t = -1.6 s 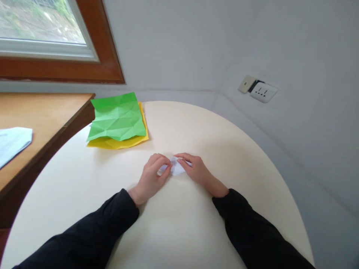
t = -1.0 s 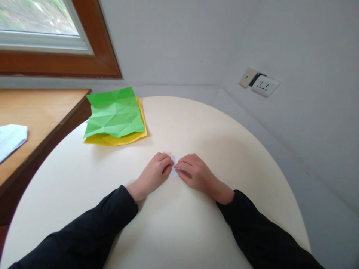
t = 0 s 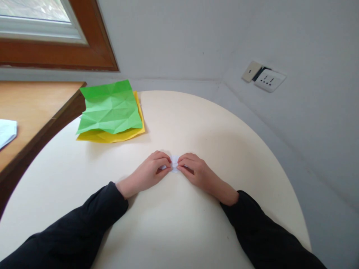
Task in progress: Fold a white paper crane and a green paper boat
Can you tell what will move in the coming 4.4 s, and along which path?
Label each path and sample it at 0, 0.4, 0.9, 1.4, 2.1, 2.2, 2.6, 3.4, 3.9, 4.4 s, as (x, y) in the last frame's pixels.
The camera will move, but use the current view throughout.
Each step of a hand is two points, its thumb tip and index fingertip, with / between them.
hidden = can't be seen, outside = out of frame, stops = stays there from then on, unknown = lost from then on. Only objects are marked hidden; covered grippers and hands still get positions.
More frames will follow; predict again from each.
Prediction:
left hand: (170, 168)/(171, 172) (168, 166)/(169, 170) (168, 165)/(171, 162) (162, 162)/(172, 163) (165, 162)/(172, 163) (166, 163)/(171, 164) (167, 163)/(171, 163) (171, 167)/(171, 166) (170, 169)/(170, 169) (169, 172)/(172, 171)
right hand: (178, 166)/(178, 170) (178, 164)/(180, 167) (179, 162)/(179, 161) (176, 166)/(174, 169) (181, 163)/(172, 164) (180, 164)/(172, 164) (182, 163)/(172, 164) (182, 166)/(176, 170) (178, 172)/(175, 175) (176, 168)/(177, 170)

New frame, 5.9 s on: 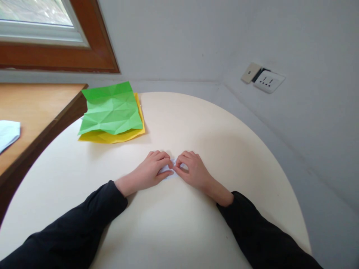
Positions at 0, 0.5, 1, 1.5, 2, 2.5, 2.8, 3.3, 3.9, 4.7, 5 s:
folded white paper: (173, 167) (174, 168) (174, 169) (175, 169) (175, 168) (173, 170) (171, 169) (174, 168) (172, 160) (174, 164) (176, 165)
left hand: (173, 172)/(171, 170) (172, 175)/(172, 172) (172, 175)/(173, 172) (174, 172)/(172, 171) (174, 173)/(171, 171) (171, 168)/(169, 171) (166, 162)/(170, 166) (162, 164)/(176, 163) (169, 162)/(170, 166) (175, 166)/(168, 161) (168, 159)/(166, 149)
right hand: (175, 167)/(178, 170) (175, 168)/(178, 170) (176, 167)/(179, 170) (176, 166)/(178, 170) (179, 165)/(180, 166) (184, 175)/(176, 173) (177, 175)/(170, 168) (181, 163)/(179, 166) (178, 164)/(174, 155) (179, 163)/(174, 157) (181, 161)/(174, 153)

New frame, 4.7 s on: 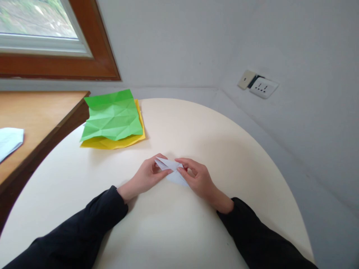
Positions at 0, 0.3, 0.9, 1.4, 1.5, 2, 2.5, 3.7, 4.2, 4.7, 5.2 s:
left hand: (174, 171)/(168, 167) (168, 164)/(166, 155) (167, 183)/(177, 181) (172, 181)/(176, 181) (172, 181)/(177, 179) (173, 178)/(173, 181) (171, 174)/(171, 177) (170, 172)/(170, 175) (171, 172)/(169, 175) (171, 172)/(174, 171) (172, 173)/(178, 175)
right hand: (179, 168)/(174, 162) (181, 166)/(174, 158) (179, 168)/(175, 162) (179, 185)/(176, 182) (180, 184)/(177, 179) (180, 179)/(179, 182) (181, 175)/(182, 181) (181, 174)/(183, 180) (180, 173)/(181, 179) (179, 174)/(180, 180) (183, 174)/(185, 180)

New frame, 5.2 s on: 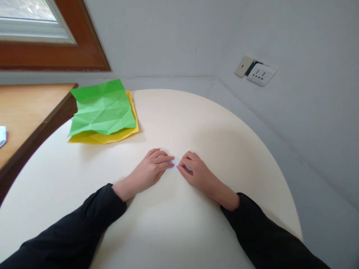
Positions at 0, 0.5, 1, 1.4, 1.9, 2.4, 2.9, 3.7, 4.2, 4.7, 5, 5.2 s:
left hand: (167, 166)/(174, 167) (168, 170)/(175, 168) (169, 170)/(175, 169) (170, 170)/(173, 170) (170, 171)/(179, 170) (172, 170)/(180, 174) (168, 171)/(181, 173) (166, 173)/(180, 172) (164, 173)/(184, 171) (165, 172)/(185, 171) (168, 172)/(184, 171) (171, 168)/(182, 167)
right hand: (179, 166)/(181, 172) (178, 166)/(180, 172) (182, 167)/(182, 172) (182, 171)/(182, 175) (184, 172)/(186, 176) (184, 173)/(186, 176) (183, 173)/(185, 176) (181, 171)/(186, 175) stops

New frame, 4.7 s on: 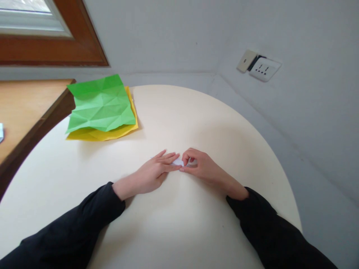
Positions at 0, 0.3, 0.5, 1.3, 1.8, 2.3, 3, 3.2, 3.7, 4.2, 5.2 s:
folded white paper: (179, 162) (179, 162) (179, 164) (174, 161) stops
left hand: (165, 169)/(185, 168) (169, 169)/(184, 168) (171, 166)/(182, 164) (167, 160)/(170, 160) (168, 161)/(170, 161) (166, 160)/(173, 161) (169, 164)/(175, 161) (168, 163)/(176, 162) (171, 165)/(175, 163) (170, 163)/(175, 163) (168, 168)/(177, 163)
right hand: (181, 167)/(187, 166) (181, 169)/(186, 167) (180, 169)/(185, 168) (178, 169)/(174, 170) (185, 163)/(175, 161) (179, 166)/(174, 165) (175, 161)/(174, 164) stops

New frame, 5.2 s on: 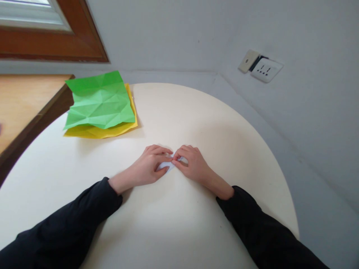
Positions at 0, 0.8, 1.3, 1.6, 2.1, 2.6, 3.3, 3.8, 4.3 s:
left hand: (167, 167)/(176, 162) (168, 168)/(176, 163) (171, 170)/(176, 163) (171, 170)/(175, 163) (171, 170)/(175, 163) (170, 170)/(175, 163) (170, 169)/(175, 163) (160, 157)/(168, 156) (161, 158)/(171, 160)
right hand: (174, 161)/(175, 162) (172, 165)/(175, 163) (172, 166)/(174, 163) (171, 166)/(174, 163) (171, 165)/(174, 162) (179, 159)/(175, 164) (184, 157)/(179, 166) (178, 162)/(171, 163) (178, 160)/(172, 161)

